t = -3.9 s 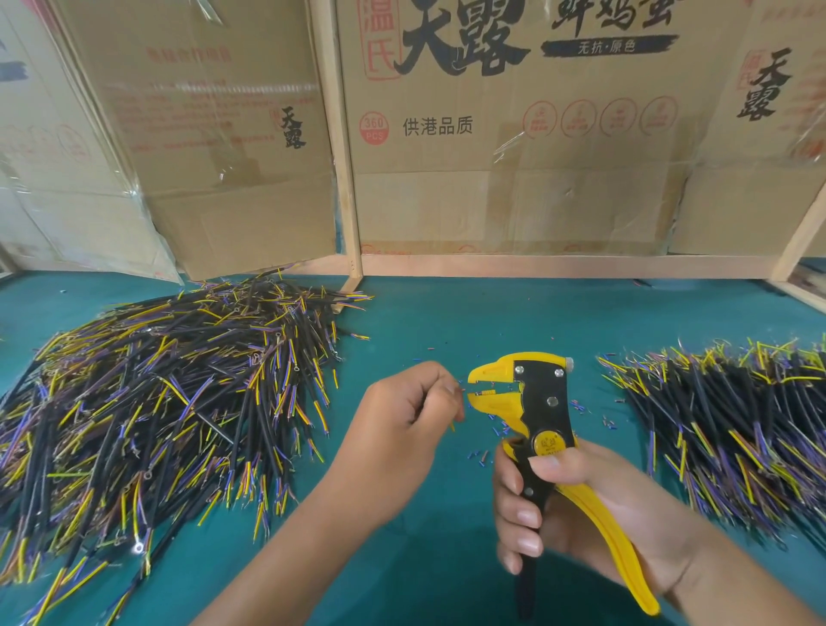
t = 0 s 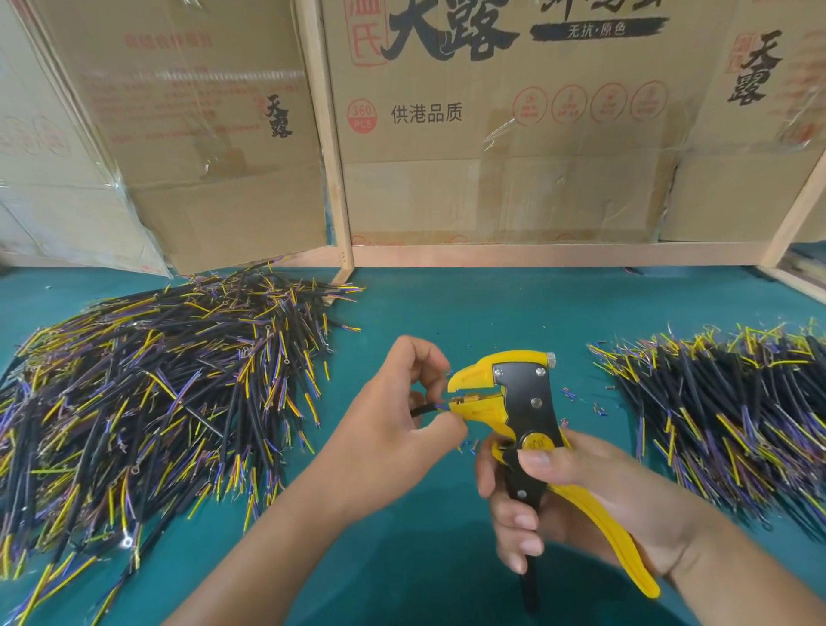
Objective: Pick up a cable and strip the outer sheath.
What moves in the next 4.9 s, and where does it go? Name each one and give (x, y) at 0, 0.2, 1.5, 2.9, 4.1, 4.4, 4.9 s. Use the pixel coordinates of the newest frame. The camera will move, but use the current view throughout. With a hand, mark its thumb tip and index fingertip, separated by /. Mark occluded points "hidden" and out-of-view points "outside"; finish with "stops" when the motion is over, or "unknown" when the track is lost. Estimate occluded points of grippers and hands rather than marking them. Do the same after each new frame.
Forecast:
yellow and black wire stripper: (534, 444) (532, 445) (555, 395) (560, 418) (555, 399) (552, 400) (547, 398)
black multi-core cable: (423, 409) (424, 409) (405, 390) hidden hidden hidden hidden
black multi-core cable: hidden hidden hidden hidden (318, 315) (389, 369) (415, 362)
left hand: (458, 416)/(450, 377) (465, 422)/(451, 376) (415, 392)/(425, 387) (651, 281)/(640, 287) (314, 306)/(324, 322) (381, 368)/(384, 358) (403, 368)/(395, 305)
right hand: (747, 356)/(700, 398) (533, 441)/(505, 475) (537, 368)/(510, 400) (528, 380)/(512, 406) (532, 381)/(504, 405) (529, 380)/(503, 407) (526, 375)/(497, 403)

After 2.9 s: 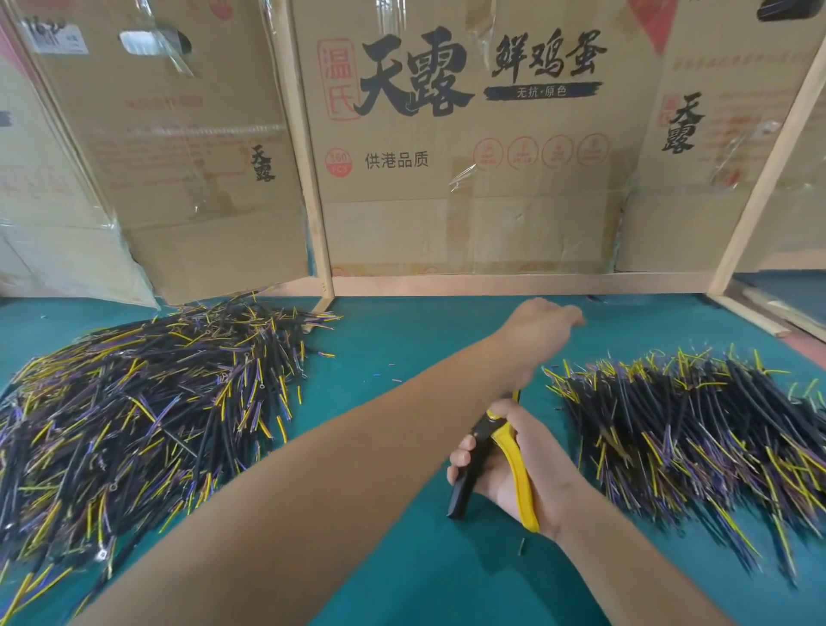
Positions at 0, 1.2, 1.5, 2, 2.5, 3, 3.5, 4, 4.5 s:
yellow and black wire stripper: (497, 436) (491, 419) (488, 420) (485, 419) (488, 426) (481, 427) (452, 412) (456, 420) (451, 421)
black multi-core cable: hidden (288, 344) (352, 393) (372, 386) (350, 408) (355, 416) (356, 412) (362, 419) (354, 417)
left hand: (578, 313)/(573, 318) (285, 336)/(293, 351) (345, 392)/(348, 383) (362, 392)/(354, 336) (353, 377)/(371, 385) (367, 380)/(376, 363) (371, 411)/(388, 404) (373, 415)/(387, 415) (390, 410)/(376, 425)
right hand: (471, 403)/(455, 426) (471, 403)/(449, 425) (468, 402)/(447, 426) (467, 398)/(443, 423) (474, 400)/(446, 422) (466, 405)/(438, 430) (435, 391)/(412, 415) (439, 398)/(414, 424) (434, 403)/(410, 427)

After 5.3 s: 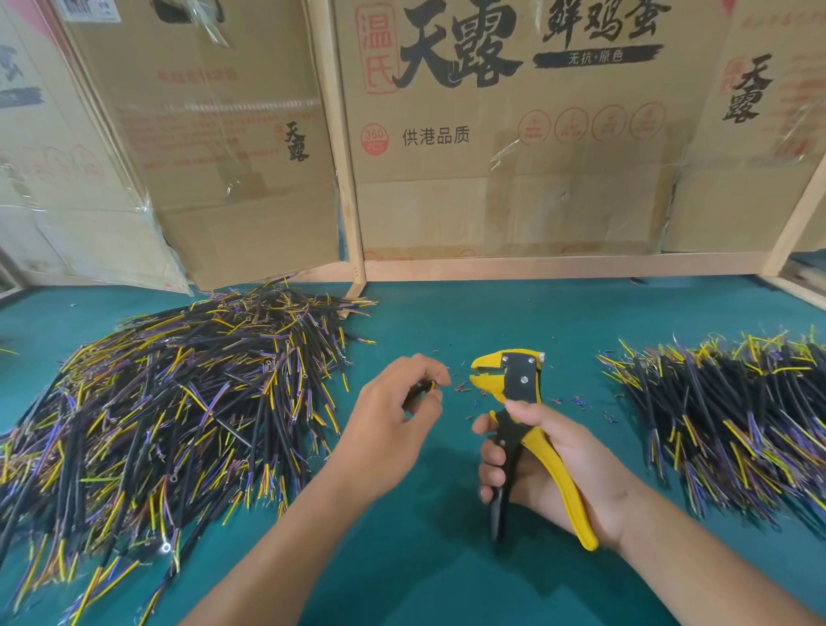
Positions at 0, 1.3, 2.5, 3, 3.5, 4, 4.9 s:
yellow and black wire stripper: (515, 417) (513, 429) (524, 429) (553, 403) (532, 413) (528, 424) (535, 433)
black multi-core cable: (414, 396) (413, 394) (424, 407) (398, 386) (404, 399) (416, 402) (416, 407)
left hand: (435, 391)/(448, 387) (437, 386)/(447, 385) (450, 403)/(447, 386) (424, 382)/(425, 368) (429, 389)/(447, 386) (446, 397)/(461, 395) (439, 409)/(463, 409)
right hand: (495, 409)/(470, 436) (487, 432)/(461, 457) (486, 436)/(471, 466) (509, 416)/(507, 435) (502, 425)/(469, 442) (496, 439)/(462, 453) (490, 446)/(469, 474)

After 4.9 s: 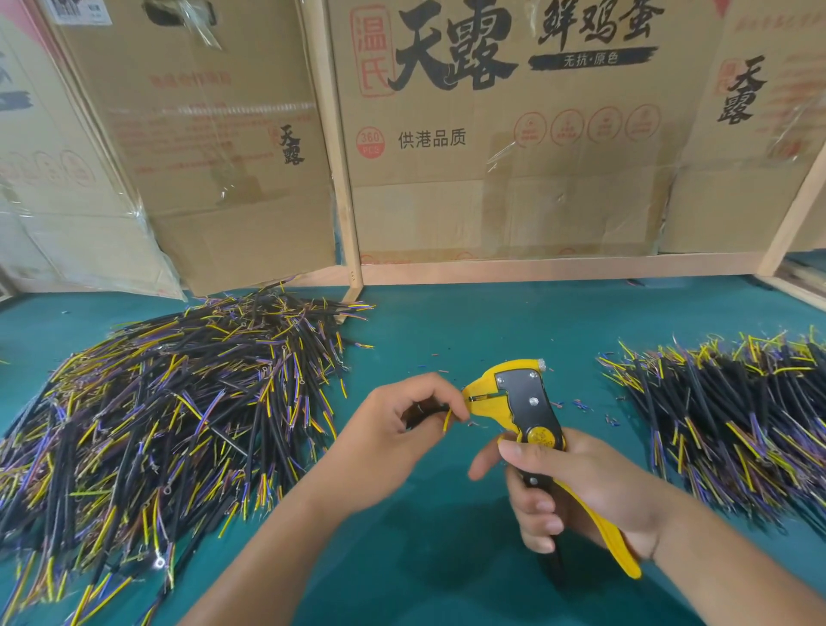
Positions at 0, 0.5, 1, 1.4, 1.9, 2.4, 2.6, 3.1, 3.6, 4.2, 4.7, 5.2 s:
yellow and black wire stripper: (538, 439) (547, 422) (564, 404) (531, 398) (541, 402) (542, 407) (536, 393) (539, 397) (534, 403) (520, 403) (537, 394) (534, 396)
black multi-core cable: (416, 413) (407, 408) (400, 402) (404, 404) (455, 428) (644, 379) (633, 400) stops
black multi-core cable: hidden hidden hidden hidden hidden hidden hidden hidden hidden (368, 365) (440, 413) (430, 422)
left hand: (440, 416)/(465, 415) (435, 412)/(457, 407) (430, 404)/(449, 401) (431, 403)/(443, 367) (479, 394)/(498, 406) (678, 334)/(650, 355) (499, 331)/(504, 329) (283, 386)/(278, 380) (251, 388)/(235, 389) (356, 383)/(358, 375) (447, 402)/(450, 371) (441, 390)/(442, 345)
right hand: (493, 454)/(472, 481) (508, 431)/(490, 462) (521, 406)/(502, 435) (525, 422)/(495, 396) (540, 392)/(515, 412) (520, 418)/(497, 417) (507, 409)/(485, 394) (504, 419)/(490, 402) (517, 401)/(484, 415) (500, 410)/(469, 424) (521, 394)/(491, 408) (518, 395)/(487, 411)

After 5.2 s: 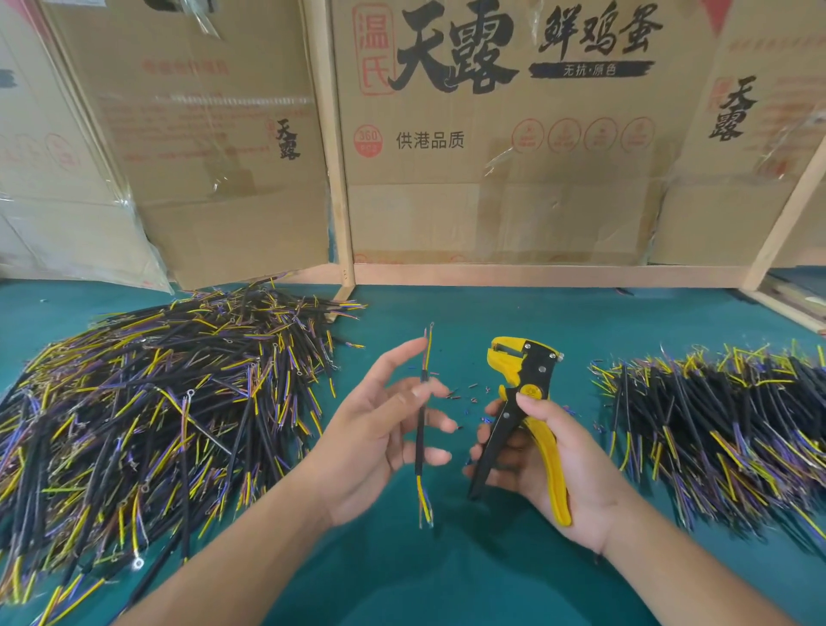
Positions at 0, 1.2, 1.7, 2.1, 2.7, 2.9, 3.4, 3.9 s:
yellow and black wire stripper: (525, 400) (522, 403) (515, 404) (514, 405) (518, 405) (517, 408) (499, 422) (498, 422)
black multi-core cable: (421, 423) (382, 400) (370, 400) (369, 403) (377, 403) (377, 398) (388, 402) (384, 401)
left hand: (434, 392)/(436, 347) (405, 365)/(425, 412) (383, 352)/(412, 367) (386, 362)/(390, 351) (393, 370)/(397, 365) (401, 375)/(406, 374) (411, 374)/(409, 398) (427, 390)/(405, 397)
right hand: (509, 399)/(478, 414) (506, 404)/(473, 420) (500, 408)/(466, 424) (498, 407)/(465, 423) (486, 427)/(458, 417) (481, 443)/(466, 428) (481, 480)/(451, 460) (489, 486)/(449, 464)

